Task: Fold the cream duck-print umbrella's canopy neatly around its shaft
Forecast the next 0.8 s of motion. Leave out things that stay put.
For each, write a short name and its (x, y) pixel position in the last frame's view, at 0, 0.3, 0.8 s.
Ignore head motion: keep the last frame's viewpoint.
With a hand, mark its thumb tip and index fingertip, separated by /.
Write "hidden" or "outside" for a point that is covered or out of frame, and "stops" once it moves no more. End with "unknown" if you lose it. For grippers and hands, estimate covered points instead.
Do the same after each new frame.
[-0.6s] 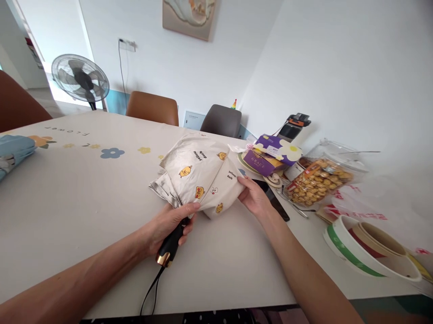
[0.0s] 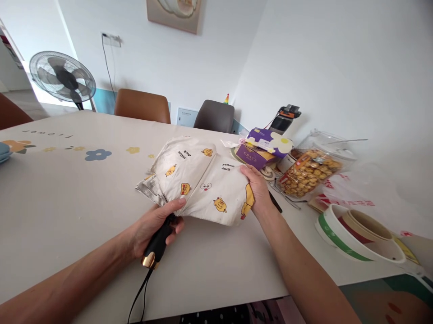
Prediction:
cream duck-print folding umbrella: (185, 185) (179, 183) (177, 181)
left hand: (184, 198)/(181, 214) (180, 193)/(177, 209) (178, 191)/(175, 206)
right hand: (240, 167)/(242, 169) (233, 170)/(229, 172) (230, 171)/(230, 180)

